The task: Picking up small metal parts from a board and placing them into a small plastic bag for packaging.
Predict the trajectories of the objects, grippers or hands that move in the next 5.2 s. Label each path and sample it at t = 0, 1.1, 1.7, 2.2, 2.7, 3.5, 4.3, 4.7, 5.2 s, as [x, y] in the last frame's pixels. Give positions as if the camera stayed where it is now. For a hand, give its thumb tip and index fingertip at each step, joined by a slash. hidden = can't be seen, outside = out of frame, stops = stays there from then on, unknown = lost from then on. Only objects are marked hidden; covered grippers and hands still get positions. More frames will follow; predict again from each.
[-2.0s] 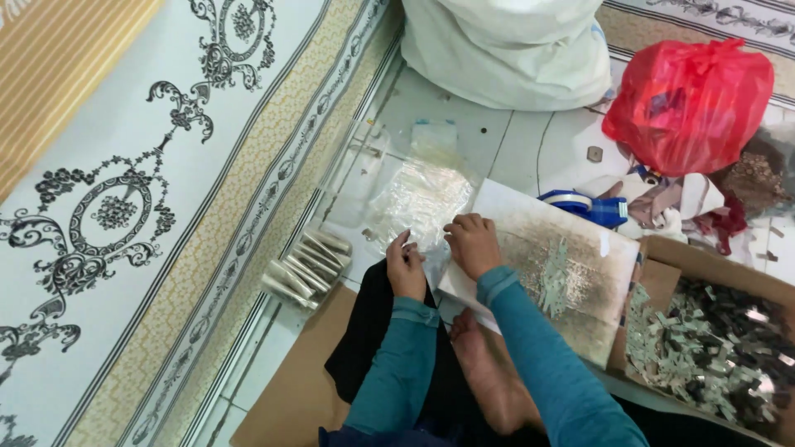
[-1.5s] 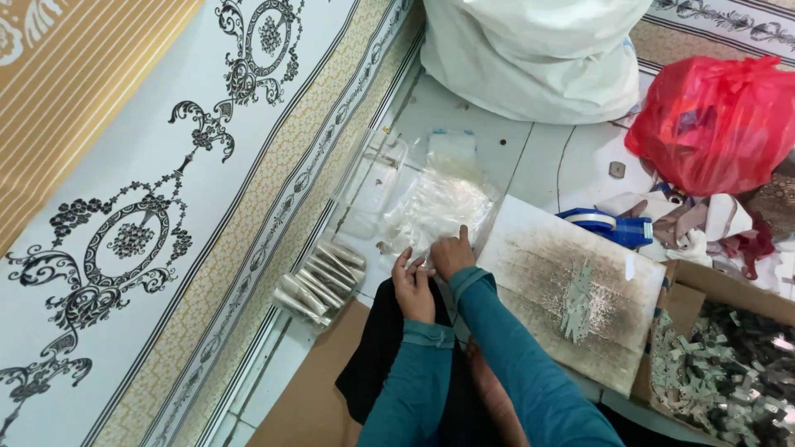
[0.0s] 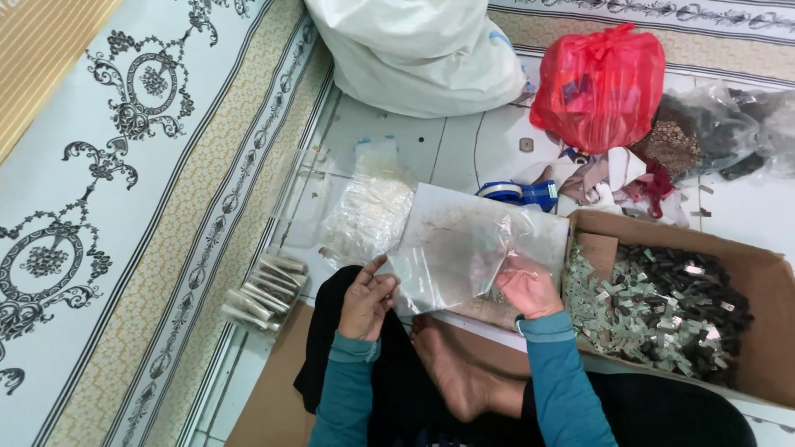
small clear plastic bag: [450, 261] [476, 263] [473, 257] [480, 258] [479, 259] [486, 260] [469, 259] stops
thin metal strip: hidden hidden hidden hidden hidden hidden hidden [534, 224] [512, 237]
left hand: [395, 281]/[385, 258] [445, 264]/[445, 237] [454, 251]/[458, 225] [460, 250]/[464, 227] [466, 244]/[470, 228] [472, 241]/[476, 224] [452, 239]/[467, 222] [471, 234]/[483, 215] [458, 240]/[474, 215]
right hand: [513, 261]/[508, 253] [517, 243]/[516, 242] [496, 231]/[505, 233] [500, 232]/[507, 236] [494, 241]/[500, 241] [533, 223]/[536, 207] [484, 241]/[488, 241] [556, 208]/[558, 203] [500, 236]/[505, 230]

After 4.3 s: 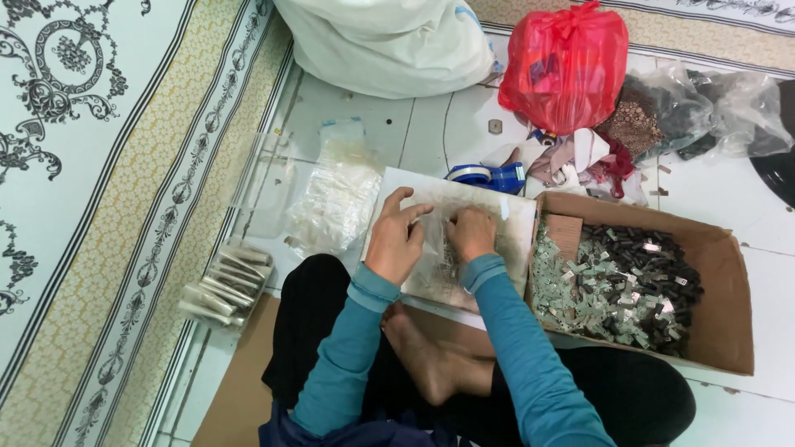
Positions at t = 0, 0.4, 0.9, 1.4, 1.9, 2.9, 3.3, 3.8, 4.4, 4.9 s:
small clear plastic bag: [431, 243] [441, 241] [435, 244] [451, 249] [454, 242] [449, 242] [440, 237] [428, 241] [457, 245] [464, 241]
thin metal strip: hidden [495, 206] [475, 219] hidden hidden hidden hidden hidden hidden hidden
thin metal strip: hidden hidden hidden hidden hidden hidden hidden hidden [501, 237] [478, 231]
left hand: [414, 224]/[429, 205] [432, 218]/[445, 198] [417, 224]/[433, 198] [439, 227]/[451, 206] [444, 219]/[457, 195] [434, 222]/[445, 190] [419, 220]/[430, 185] [411, 227]/[420, 191] [445, 230]/[450, 198] [458, 230]/[461, 199]
right hand: [450, 224]/[455, 224] [516, 190]/[518, 184] [464, 219]/[469, 212] [463, 240]/[468, 238] [478, 207]/[478, 203] [495, 206]/[507, 194] [490, 205]/[495, 193] [475, 270]/[466, 260] [506, 246]/[509, 236] [483, 223]/[479, 211]

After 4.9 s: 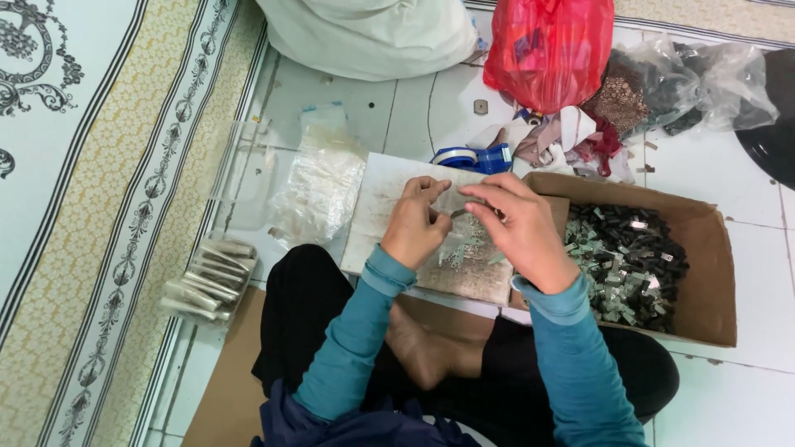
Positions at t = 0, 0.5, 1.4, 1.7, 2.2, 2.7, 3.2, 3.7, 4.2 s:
small clear plastic bag: [448, 223] [401, 232] [444, 224] [447, 225] [457, 226] [432, 214] [423, 219] [438, 220] [416, 217]
thin metal strip: hidden hidden hidden [497, 241] [481, 182] hidden hidden hidden hidden
thin metal strip: hidden hidden hidden hidden hidden hidden [467, 237] [453, 195] hidden
left hand: [442, 213]/[445, 180] [372, 235]/[379, 181] [429, 215]/[434, 178] [431, 215]/[438, 179] [441, 214]/[447, 181] [408, 212]/[414, 166] [406, 212]/[411, 174] [421, 214]/[426, 176] [390, 225]/[396, 176]
right hand: [466, 204]/[462, 192] [503, 246]/[526, 228] [502, 254]/[504, 244] [497, 248]/[502, 241] [481, 190]/[494, 167] [480, 192]/[480, 182] [476, 243]/[479, 237] [445, 194]/[441, 182] [443, 247]/[449, 241]

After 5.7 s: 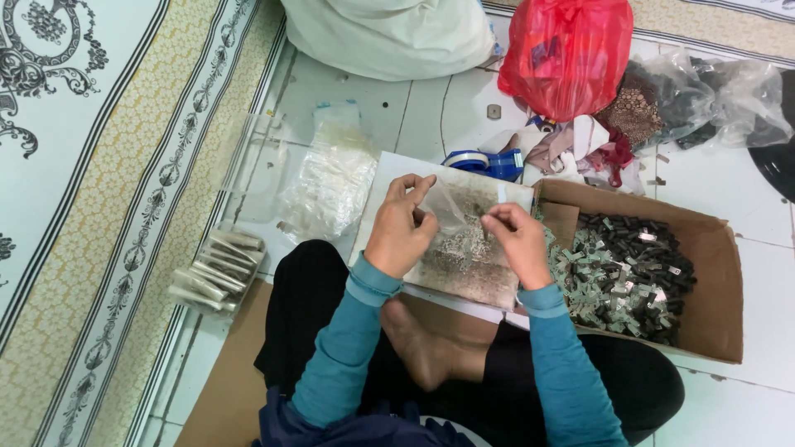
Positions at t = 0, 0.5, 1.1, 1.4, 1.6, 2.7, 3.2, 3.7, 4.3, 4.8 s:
small clear plastic bag: [443, 217] [444, 212] [447, 218] [462, 213] [456, 212] [440, 191] [451, 229] [456, 245] [456, 236] [454, 230]
thin metal strip: hidden hidden hidden [499, 219] [469, 193] hidden hidden hidden hidden hidden
left hand: [426, 214]/[430, 176] [427, 209]/[430, 169] [429, 215]/[434, 175] [440, 207]/[446, 170] [441, 204]/[445, 164] [387, 204]/[381, 175] [416, 221]/[422, 207] [448, 241]/[453, 225] [436, 265]/[441, 249] [443, 261]/[445, 242]
right hand: [483, 219]/[488, 212] [483, 201]/[486, 195] [473, 252]/[478, 248] [510, 202]/[523, 175] [473, 183]/[486, 157] [447, 176]/[449, 167] [459, 264]/[461, 254] [462, 285]/[461, 277] [472, 262]/[470, 257] [473, 244]/[475, 242]

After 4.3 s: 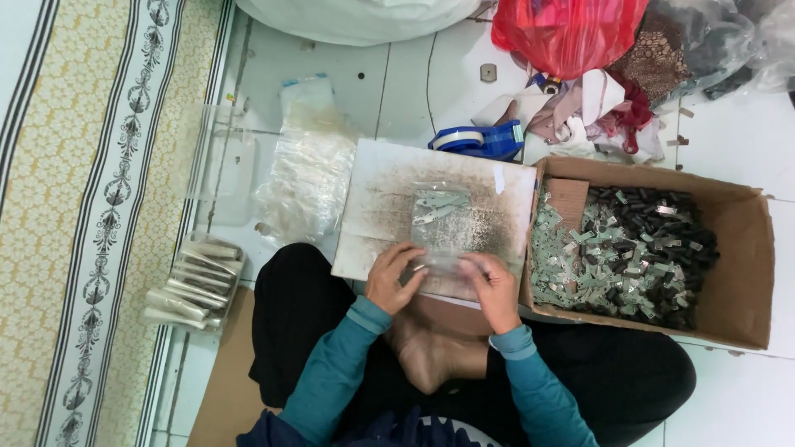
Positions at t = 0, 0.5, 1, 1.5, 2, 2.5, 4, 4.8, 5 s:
small clear plastic bag: [442, 233] [440, 227] [442, 226] [441, 225] [443, 223] [443, 215] [443, 213] [445, 222] [444, 225]
left hand: [422, 268]/[426, 249] [428, 264]/[430, 245] [440, 272]/[443, 254] [441, 274]/[435, 257] [436, 261]/[429, 253] [424, 225]/[416, 229] [425, 228]/[411, 227] [422, 230]/[428, 221] [418, 234]/[431, 228]
right hand: [462, 263]/[460, 256] [463, 239]/[465, 237] [460, 235]/[460, 230] [449, 251]/[456, 234] [461, 267]/[463, 249] [464, 231]/[473, 235] [461, 231]/[479, 227] [474, 255]/[467, 249] [478, 241]/[467, 236]

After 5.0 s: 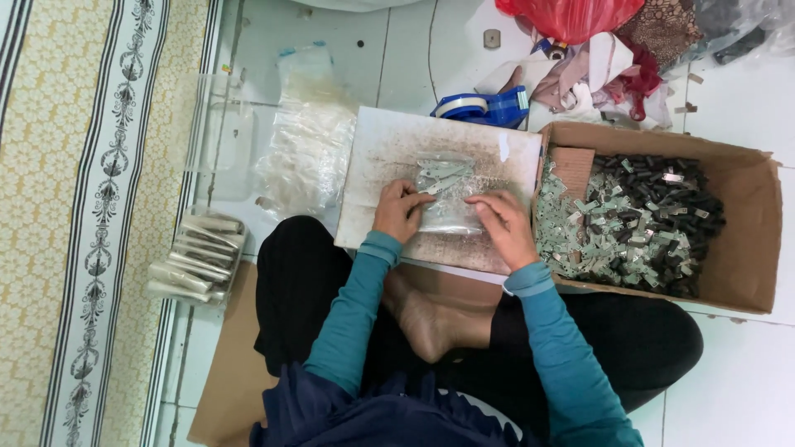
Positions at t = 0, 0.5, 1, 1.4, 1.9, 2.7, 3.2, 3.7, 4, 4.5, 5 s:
small clear plastic bag: [446, 194] [445, 206] [444, 225] [444, 216] [445, 218] [445, 209] [445, 206] [447, 206] [447, 204] [447, 196] [448, 194]
left hand: [419, 205]/[432, 198] [424, 205]/[435, 193] [427, 213]/[433, 186] [419, 219]/[433, 205] [413, 262]/[438, 246] [420, 236]/[411, 195] [441, 263]/[445, 223] [433, 252]/[446, 230] [440, 254]/[439, 230] [434, 220]/[432, 214] [440, 205]/[433, 208]
right hand: [480, 207]/[469, 202] [469, 257]/[467, 261] [450, 226]/[450, 202] [449, 259]/[443, 229] [466, 272]/[444, 254] [471, 232]/[473, 208] [471, 238]/[465, 214] [449, 262]/[452, 226] [457, 253]/[455, 227] [465, 221]/[471, 217] [475, 219]/[467, 214]

